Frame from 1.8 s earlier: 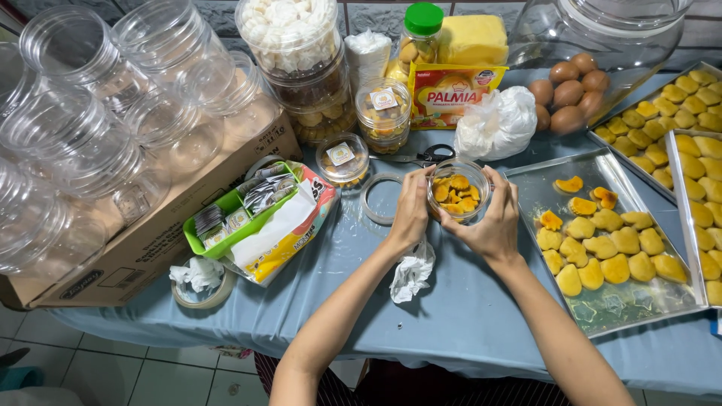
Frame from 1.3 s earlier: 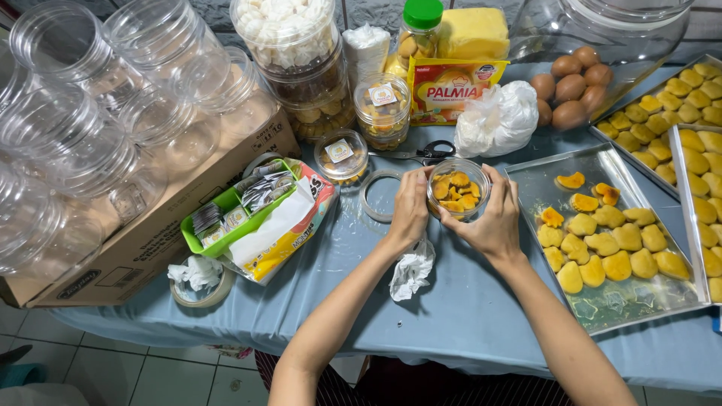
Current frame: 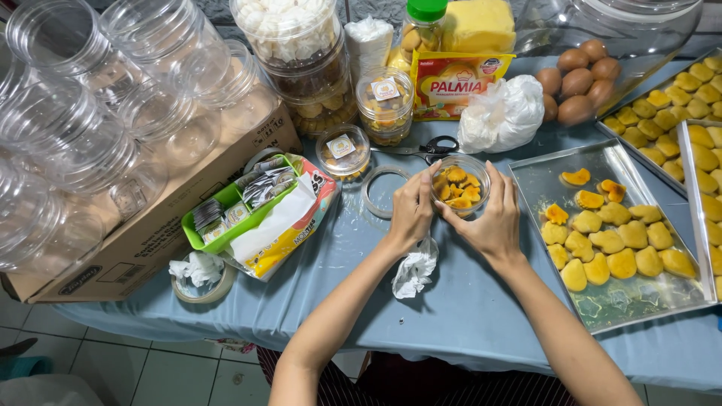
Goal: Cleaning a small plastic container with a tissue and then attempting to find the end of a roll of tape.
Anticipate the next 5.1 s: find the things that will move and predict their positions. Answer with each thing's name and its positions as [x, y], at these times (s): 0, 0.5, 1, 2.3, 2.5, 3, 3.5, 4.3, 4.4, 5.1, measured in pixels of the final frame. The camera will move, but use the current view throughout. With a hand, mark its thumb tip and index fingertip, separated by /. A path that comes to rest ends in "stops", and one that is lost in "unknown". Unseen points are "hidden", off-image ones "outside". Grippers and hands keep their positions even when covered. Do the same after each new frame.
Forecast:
left hand: [425, 175]/[442, 161] [422, 177]/[440, 159] [430, 178]/[439, 159] [418, 170]/[427, 166] [433, 177]/[427, 150] [440, 189]/[440, 159] [438, 187]/[423, 153] [428, 182]/[427, 155] [430, 182]/[428, 154] [434, 186]/[429, 156]
right hand: [438, 208]/[488, 163] [442, 205]/[488, 162] [440, 208]/[484, 165] [439, 208]/[483, 170] [441, 219]/[473, 171] [452, 201]/[498, 165] [433, 221]/[469, 169] [443, 227]/[462, 169] [443, 224]/[466, 167] [449, 217]/[477, 163]

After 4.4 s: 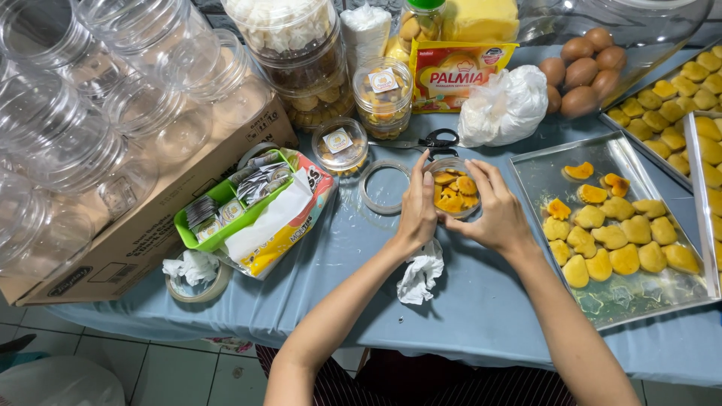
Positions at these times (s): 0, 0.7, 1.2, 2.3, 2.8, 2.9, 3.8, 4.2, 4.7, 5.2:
small clear plastic container of orange cookies: [455, 192] [463, 185] [468, 180] [474, 175] [452, 196] [452, 195] [450, 198] [471, 177] [456, 198] [466, 180]
clear round plastic lid: [455, 187] [464, 182] [469, 177] [475, 171] [453, 193] [453, 191] [451, 194] [472, 173] [456, 195] [467, 177]
left hand: [428, 177]/[427, 148] [433, 181]/[428, 150] [436, 188]/[428, 154] [437, 188]/[433, 159] [419, 174]/[422, 152] [423, 175]/[423, 151] [424, 174]/[427, 150] [435, 184]/[435, 160] [414, 174]/[428, 154] [426, 179]/[432, 158]
right hand: [442, 219]/[466, 161] [449, 213]/[477, 156] [451, 200]/[487, 154] [455, 195]/[494, 149] [444, 228]/[454, 165] [443, 222]/[457, 161] [441, 228]/[453, 166] [453, 195]/[489, 149] [448, 229]/[454, 166] [452, 200]/[481, 150]

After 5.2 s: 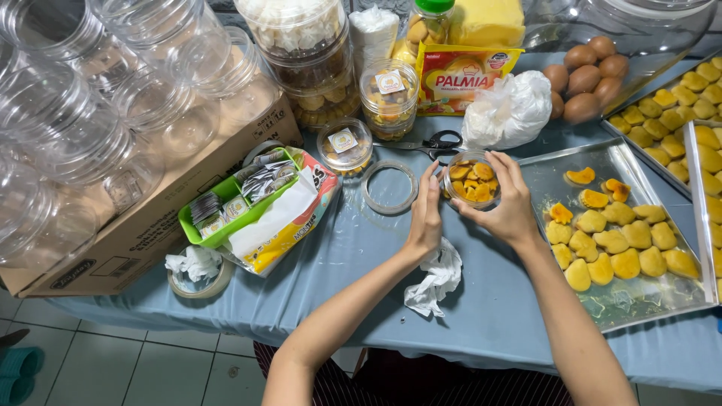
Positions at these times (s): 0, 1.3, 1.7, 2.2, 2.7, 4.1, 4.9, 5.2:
small clear plastic container of orange cookies: [472, 183] [474, 181] [459, 197] [461, 190] [461, 189] [413, 197] [404, 193] [411, 196]
clear round plastic lid: [473, 179] [475, 178] [460, 194] [461, 186] [462, 185] [415, 192] [407, 189] [413, 192]
left hand: [432, 181]/[438, 160] [443, 190]/[445, 164] [421, 179]/[434, 155] [425, 184]/[432, 158] [422, 187]/[430, 161] [432, 186]/[427, 163] [417, 180]/[422, 166] [420, 181]/[424, 167]
right hand: [457, 203]/[487, 153] [450, 204]/[483, 157] [443, 228]/[457, 168] [438, 214]/[464, 162] [438, 211]/[465, 162] [427, 196]/[429, 190] [224, 209]/[217, 197] [217, 194]/[210, 195]

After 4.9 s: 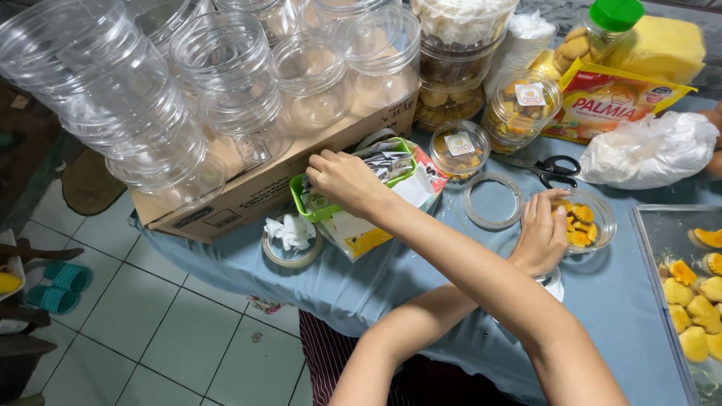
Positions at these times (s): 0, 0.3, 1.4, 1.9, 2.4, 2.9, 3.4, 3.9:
small clear plastic container of orange cookies: [580, 224] [589, 231] [653, 232] [663, 235] [708, 251] outside stops
clear round plastic lid: [584, 221] [593, 228] [653, 227] [664, 230] [708, 245] outside stops
roll of clear tape: [493, 201] [493, 201] [493, 201] [493, 201] [493, 201] [492, 197] [605, 238] outside
small square white label: hidden hidden [573, 221] [575, 217] [602, 222] [656, 234] stops
left hand: [534, 205]/[540, 191] [537, 207]/[543, 193] [541, 207]/[559, 195] [548, 203]/[550, 208] [543, 193]/[534, 209] [510, 222]/[500, 213] [586, 288]/[581, 276] [693, 241]/outside
right hand: [318, 187]/[317, 175] [323, 173]/[316, 172] [568, 213]/[593, 200] [620, 214]/[608, 205] [616, 232]/[585, 224] [642, 243]/[605, 225] [654, 240]/[605, 223] [716, 254]/[709, 194]

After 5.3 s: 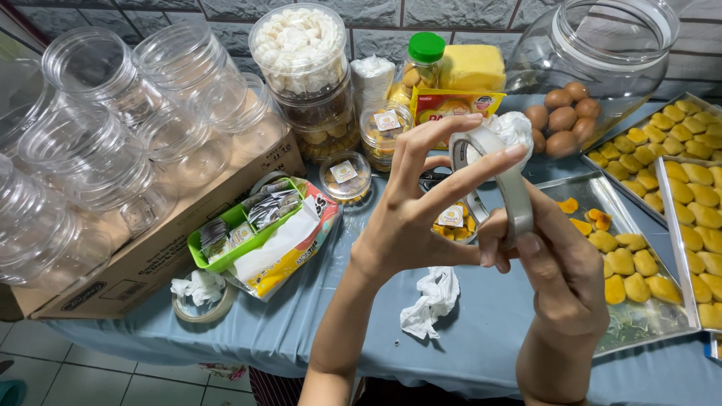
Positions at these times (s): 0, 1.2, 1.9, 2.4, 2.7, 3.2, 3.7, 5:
roll of clear tape: [492, 186] [488, 175] [494, 162] [481, 164] [478, 166] [481, 163] [480, 168] [485, 162]
left hand: [509, 247]/[509, 161] [501, 225]/[454, 128] [492, 215]/[487, 119] [464, 208]/[502, 142] [472, 215]/[480, 126] [483, 211]/[485, 124] [471, 221]/[479, 118] [487, 217]/[499, 129]
right hand: [528, 240]/[509, 177] [515, 224]/[480, 192] [518, 196]/[494, 204] [505, 187]/[478, 186] [491, 195]/[457, 154] [493, 197]/[459, 166] [495, 178]/[461, 168] [496, 187]/[489, 200]

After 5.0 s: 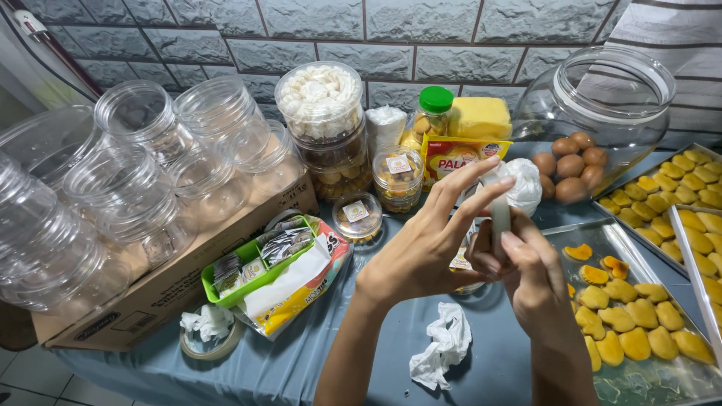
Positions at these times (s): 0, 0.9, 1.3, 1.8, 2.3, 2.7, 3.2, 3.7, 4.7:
roll of clear tape: [494, 214] [479, 211] [489, 214] [492, 216] [479, 214] [481, 211] [484, 212] [477, 218] [486, 222]
left hand: [498, 266]/[506, 185] [498, 259]/[478, 162] [487, 228]/[490, 169] [478, 224]/[502, 182] [492, 278]/[483, 169] [495, 269]/[493, 178] [492, 258]/[503, 186] [494, 282]/[482, 168] [506, 279]/[486, 164]
right hand: [505, 238]/[499, 250] [489, 240]/[460, 239] [500, 229]/[479, 258] [502, 230]/[475, 251] [481, 252]/[446, 241] [494, 234]/[464, 244] [494, 226]/[472, 248] [485, 249]/[451, 242] [498, 249]/[467, 256]

